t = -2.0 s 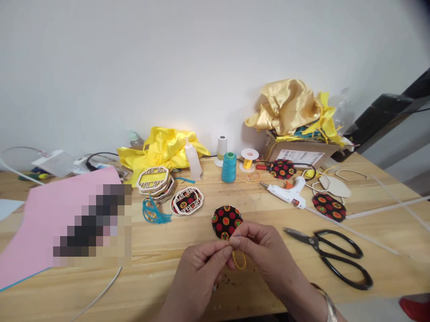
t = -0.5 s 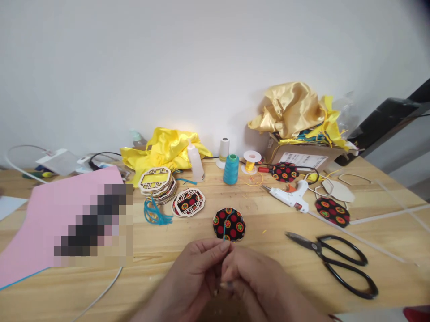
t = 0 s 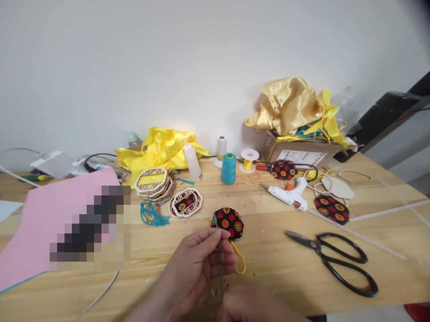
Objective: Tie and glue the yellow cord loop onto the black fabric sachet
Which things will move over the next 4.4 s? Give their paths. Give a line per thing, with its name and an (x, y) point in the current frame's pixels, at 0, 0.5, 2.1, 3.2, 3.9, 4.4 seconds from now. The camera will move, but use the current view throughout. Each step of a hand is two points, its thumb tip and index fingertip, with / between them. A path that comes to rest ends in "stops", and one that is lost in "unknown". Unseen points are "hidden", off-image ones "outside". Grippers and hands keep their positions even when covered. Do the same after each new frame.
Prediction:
black scissors: (331, 256) (331, 256) (324, 251) hidden (275, 261) (333, 247)
bundle of teal thread strands: (220, 273) (219, 279) (225, 248) (225, 247) (222, 250) (221, 249)
left hand: (225, 232)/(228, 236) (225, 231)/(228, 237) (220, 234)/(223, 240) (226, 240)/(226, 252) (218, 237)/(220, 246) (218, 234)/(220, 241)
right hand: outside (235, 311)/(227, 320) (343, 265)/(326, 245) unknown

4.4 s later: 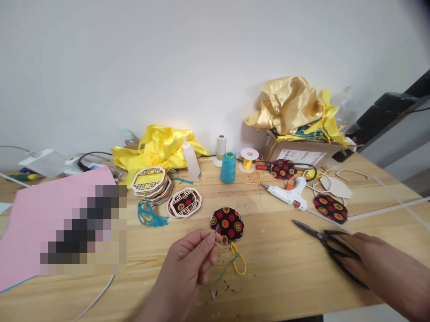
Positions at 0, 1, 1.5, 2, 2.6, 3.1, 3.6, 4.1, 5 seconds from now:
bundle of teal thread strands: (222, 250) (220, 249) (217, 254) (214, 249) (222, 237) (222, 238) (223, 238) (229, 243) (255, 202)
left hand: (219, 235)/(221, 242) (216, 240)/(219, 247) (218, 244)/(217, 253) (213, 236)/(219, 236) (224, 238)/(228, 230) (225, 236)/(229, 230) (225, 238)/(228, 230) (230, 244)/(237, 236) (202, 218)/(202, 193)
right hand: (336, 248)/(331, 245) (235, 209)/(236, 216) unknown

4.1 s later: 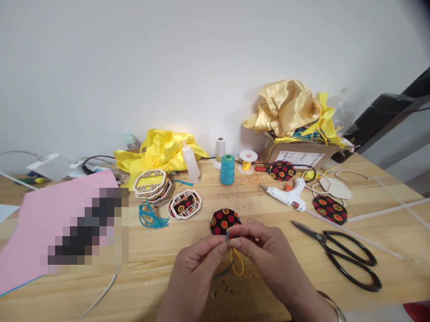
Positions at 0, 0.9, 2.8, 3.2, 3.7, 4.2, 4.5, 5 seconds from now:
black scissors: (336, 249) (336, 249) (336, 249) (336, 249) (336, 249) (326, 246) (300, 256) (259, 255)
bundle of teal thread strands: (227, 243) (250, 203) (223, 230) (222, 232) (222, 244) (225, 245) (225, 243) (221, 245)
left hand: (228, 244)/(235, 237) (200, 219)/(201, 195) (228, 231)/(226, 252) (228, 232)/(225, 252) (221, 227)/(223, 233) (222, 226)/(224, 230) (222, 223)/(225, 228) (224, 228)/(228, 227)
right hand: (230, 239)/(226, 234) (266, 194)/(267, 203) unknown

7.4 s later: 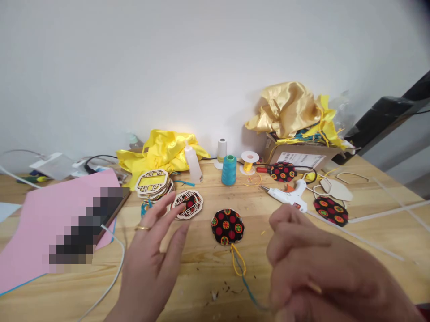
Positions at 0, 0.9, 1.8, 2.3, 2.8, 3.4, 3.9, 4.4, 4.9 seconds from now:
bundle of teal thread strands: (250, 288) (227, 252) (227, 248) (226, 254) (211, 247) (218, 243) (220, 243) (222, 245) (227, 247)
right hand: (259, 284)/(276, 307) (232, 231)/(230, 237) (221, 186)/(219, 191) (289, 4)/(289, 14) (247, 193)/(250, 200) (227, 237)/(225, 243) (228, 247)/(223, 252) (237, 233)/(230, 239) (227, 244)/(230, 247)

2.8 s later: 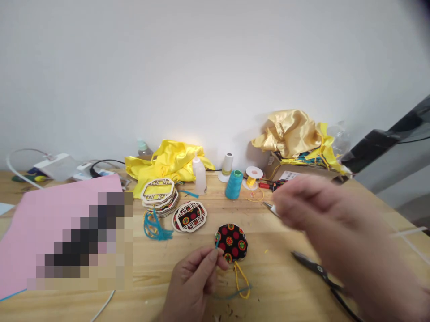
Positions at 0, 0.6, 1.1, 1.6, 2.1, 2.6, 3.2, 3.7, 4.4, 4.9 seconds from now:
bundle of teal thread strands: (220, 264) (226, 261) (228, 261) (231, 263) (237, 265) (229, 260) (232, 262) (237, 259) (239, 261) (240, 262)
left hand: (220, 251)/(224, 255) (228, 250)/(232, 249) (229, 250)/(235, 255) (232, 258)/(238, 264) (237, 265)/(242, 274) (231, 255)/(235, 255) (232, 255)/(236, 265) (235, 259)/(242, 272) (238, 263)/(237, 289) (239, 264)/(237, 291)
right hand: (262, 212)/(265, 218) (235, 254)/(232, 261) (235, 265)/(229, 270) (247, 251)/(239, 257) (238, 263)/(240, 266) (240, 261)/(241, 267) (244, 255)/(247, 262) (241, 255)/(244, 264) (240, 258)/(243, 267) (240, 263)/(238, 260)

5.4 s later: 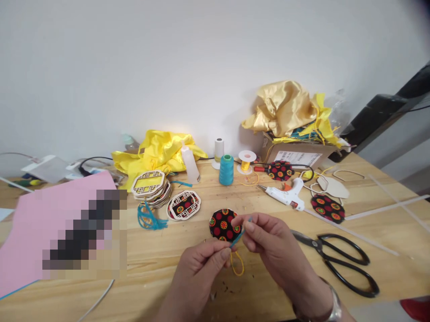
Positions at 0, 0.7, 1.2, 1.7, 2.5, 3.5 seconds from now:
bundle of teal thread strands: (238, 237) (229, 245) (222, 257) (215, 238) (223, 239) (217, 260)
left hand: (231, 249)/(235, 265) (230, 252)/(244, 275) (227, 242)/(233, 256) (221, 239)/(223, 247) (227, 241)/(227, 261) (219, 236)/(223, 240)
right hand: (243, 224)/(241, 232) (237, 231)/(239, 242) unknown

